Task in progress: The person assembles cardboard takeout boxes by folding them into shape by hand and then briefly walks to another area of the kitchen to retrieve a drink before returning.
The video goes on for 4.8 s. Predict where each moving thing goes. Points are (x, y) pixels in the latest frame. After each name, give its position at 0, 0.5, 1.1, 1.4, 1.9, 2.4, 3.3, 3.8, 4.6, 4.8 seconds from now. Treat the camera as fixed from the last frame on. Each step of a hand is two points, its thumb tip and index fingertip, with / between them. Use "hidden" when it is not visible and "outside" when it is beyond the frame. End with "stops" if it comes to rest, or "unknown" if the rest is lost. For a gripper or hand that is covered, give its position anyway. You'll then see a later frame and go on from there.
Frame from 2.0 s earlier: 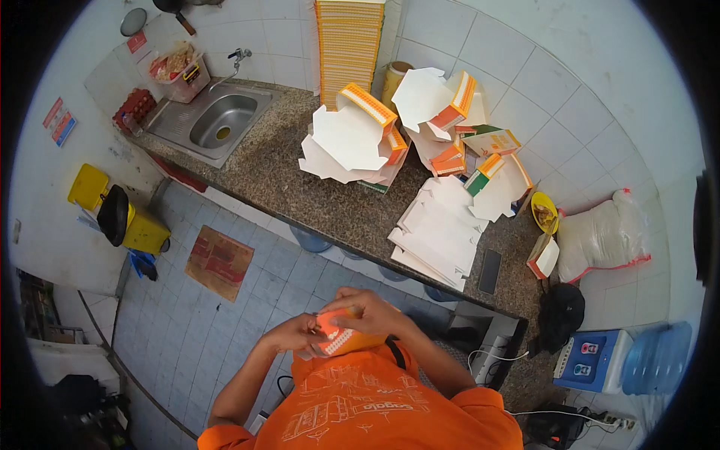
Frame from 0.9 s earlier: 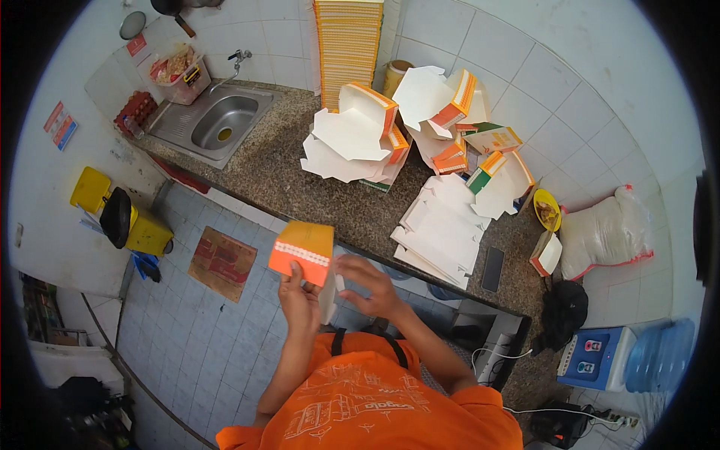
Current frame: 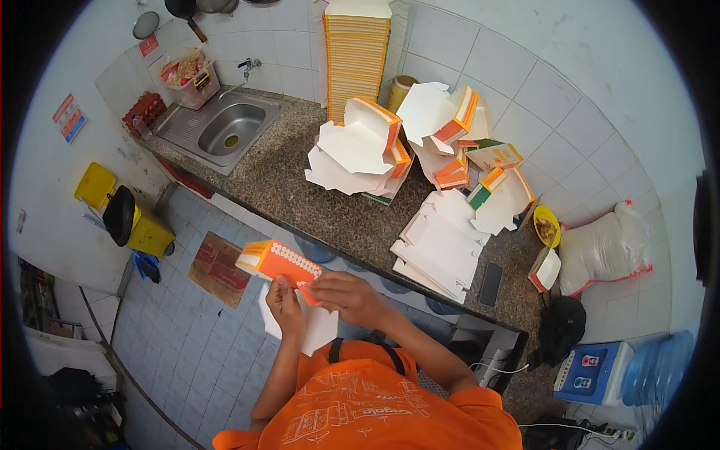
orange and white takeout box: (283, 276) (346, 291) (312, 287) (393, 97) (360, 194) stops
left hand: (281, 276)/(296, 277) (224, 295)/(252, 256) (260, 308)/(289, 272) (308, 280)/(315, 260) (310, 294)/(312, 285) (341, 280)/(343, 273) (329, 217)/(330, 219) (335, 215)/(332, 219) (324, 241)/(325, 243) (329, 257)/(333, 260)
right hand: (320, 304)/(314, 289) (358, 284)/(365, 257) (356, 260)/(355, 261) (425, 161)/(416, 164) (426, 271)/(428, 252) (433, 268)/(436, 258) (430, 276)/(437, 257) (429, 277)/(436, 258) (469, 240)/(473, 240) (471, 255)/(470, 252)

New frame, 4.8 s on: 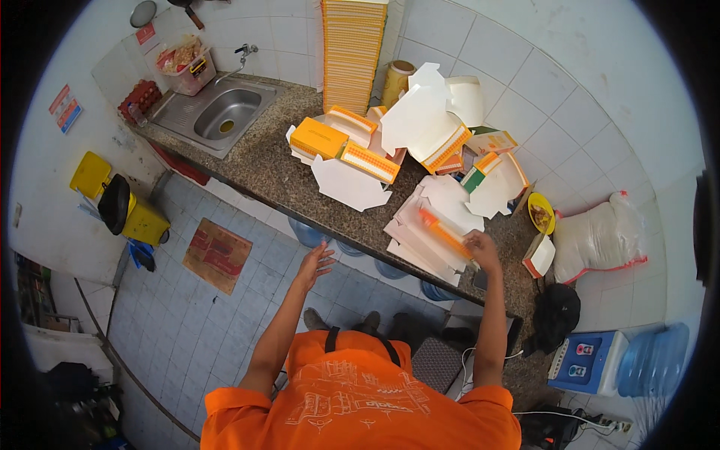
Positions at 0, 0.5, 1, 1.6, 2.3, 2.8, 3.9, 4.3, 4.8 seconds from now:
orange and white takeout box: (441, 231) (460, 241) (342, 286) (272, 277) (254, 251) (314, 303) (321, 312) (313, 279) (265, 250)
left hand: (323, 239)/(327, 243) (346, 260)/(364, 267) (326, 304)/(316, 280) (273, 270)/(276, 267) (285, 265)/(296, 258) (307, 288)/(312, 278) (322, 312)/(330, 325) (315, 286)/(326, 285) (282, 250)/(295, 252)
right hand: (465, 238)/(464, 236) (483, 274)/(477, 266) (383, 298)/(379, 290) (318, 289)/(318, 272) (309, 267)/(305, 248) (321, 301)/(322, 291) (330, 295)/(321, 282) (325, 290)/(324, 277) (310, 275)/(306, 260)

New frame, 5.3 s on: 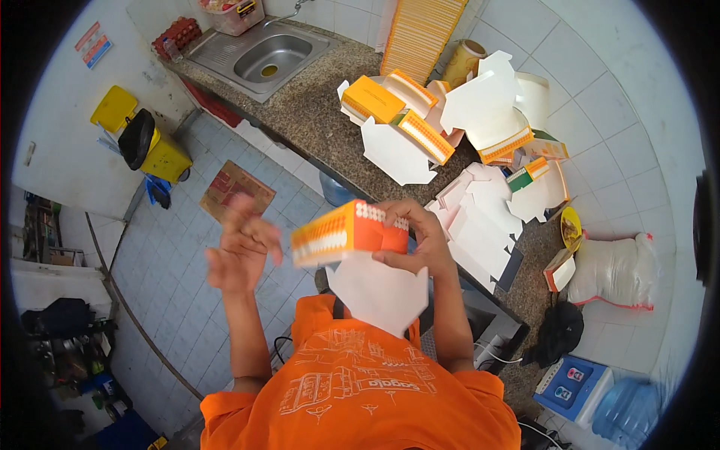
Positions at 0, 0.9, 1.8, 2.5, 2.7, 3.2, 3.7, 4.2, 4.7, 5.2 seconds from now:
orange and white takeout box: (358, 250) (517, 56) (532, 135) stops
orange and white takeout box: hidden hidden (384, 271) (304, 243) (299, 233) (313, 225) (338, 239) (352, 284) (354, 282) (383, 267)
left hand: (236, 276)/(289, 217) (340, 238)/(343, 218) (353, 269)/(355, 258) (305, 234)/(311, 230) (315, 237)/(323, 232) (328, 229)/(344, 230) (328, 241)/(336, 242) (344, 250)/(348, 237) (350, 259)/(353, 243) (337, 249)/(337, 217)
right hand: (374, 246)/(386, 216) (515, 157)/(525, 143) (394, 302)/(393, 290) (342, 279)/(345, 254) (348, 263)/(345, 242) (352, 245)/(352, 221) (361, 235)/(359, 210) (356, 265)/(356, 253) (359, 267)/(359, 256) (398, 271)/(407, 242)

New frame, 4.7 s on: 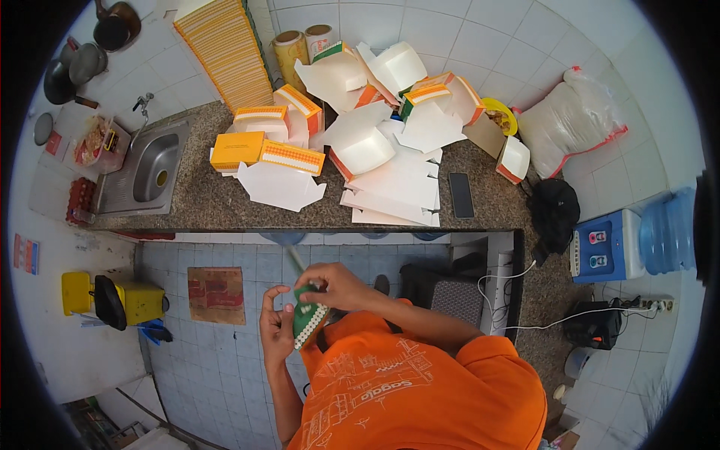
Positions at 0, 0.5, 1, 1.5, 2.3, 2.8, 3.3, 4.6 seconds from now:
orange and white takeout box: (308, 315) (320, 289) (385, 284) (398, 260) (340, 205) (403, 195) (373, 198) (183, 226)
left hand: (290, 300)/(285, 285) (269, 301)/(260, 273) (359, 306)/(361, 301) (360, 287)/(365, 294) (313, 230)/(314, 222) (297, 251)/(295, 227) (349, 273)/(326, 249) (182, 254)/(179, 252)
right hand: (304, 301)/(300, 291) (329, 286)/(322, 255) (357, 285)/(341, 281) (369, 270)/(365, 268) (359, 239)/(352, 223) (387, 215)/(390, 194) (416, 192)/(403, 180) (290, 160)/(286, 128)

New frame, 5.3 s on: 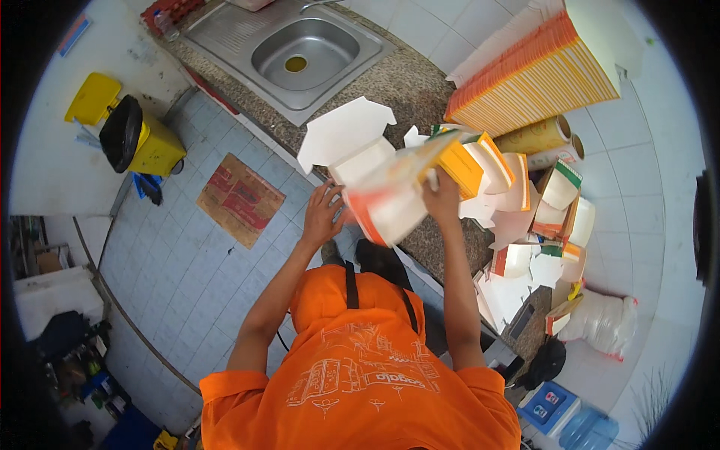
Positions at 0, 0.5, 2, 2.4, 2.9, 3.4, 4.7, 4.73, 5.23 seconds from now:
orange and white takeout box: (394, 193) (362, 159) (360, 155) (359, 165) (366, 161) (352, 174) hidden hidden hidden
orange and white takeout box: (351, 144) (336, 132) (338, 131) (339, 137) (345, 133) (344, 134) (343, 127) stops
orange and white takeout box: (459, 166) (459, 166) (459, 166) (459, 166) (463, 161) (407, 151) (380, 154) (381, 153) (377, 158)
left hand: (345, 203)/(344, 188) (346, 201)/(349, 194) (362, 196)/(333, 172) (357, 207)/(341, 175) (364, 203)/(347, 173) (361, 202)/(357, 193) (357, 199)/(347, 176) (356, 198)/(346, 175) (362, 198)/(343, 167)
right hand: (423, 172)/(431, 159) (395, 153)/(397, 141) (342, 178)/(344, 170) (383, 137)/(385, 139) (452, 140)/(455, 122) (439, 140)/(445, 127) (350, 175)/(356, 173) (349, 175)/(354, 173) (348, 180)/(351, 176)

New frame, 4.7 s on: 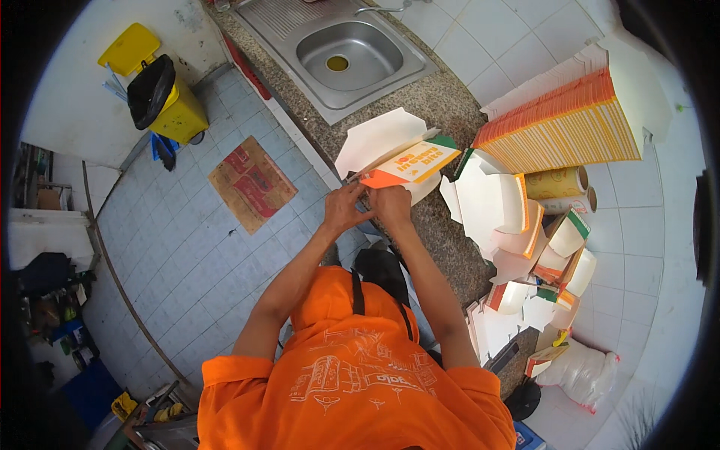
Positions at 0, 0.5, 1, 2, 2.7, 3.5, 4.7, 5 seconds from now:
orange and white takeout box: (493, 202) (493, 202) (493, 202) (489, 197) (401, 169) stops
left hand: (372, 207)/(368, 183) (378, 208)/(366, 174) (383, 208)/(365, 166) (382, 206)/(366, 169) (382, 207)/(378, 200) (378, 205)/(373, 192) (396, 204)/(373, 168) (384, 202)/(371, 168)
right hand: (371, 184)/(377, 182) (368, 188)/(372, 185) (420, 154)/(424, 148) (476, 170)/(473, 164) (422, 148)/(425, 142) (386, 203)/(392, 199) (423, 142)/(432, 140) (423, 144)/(423, 152)

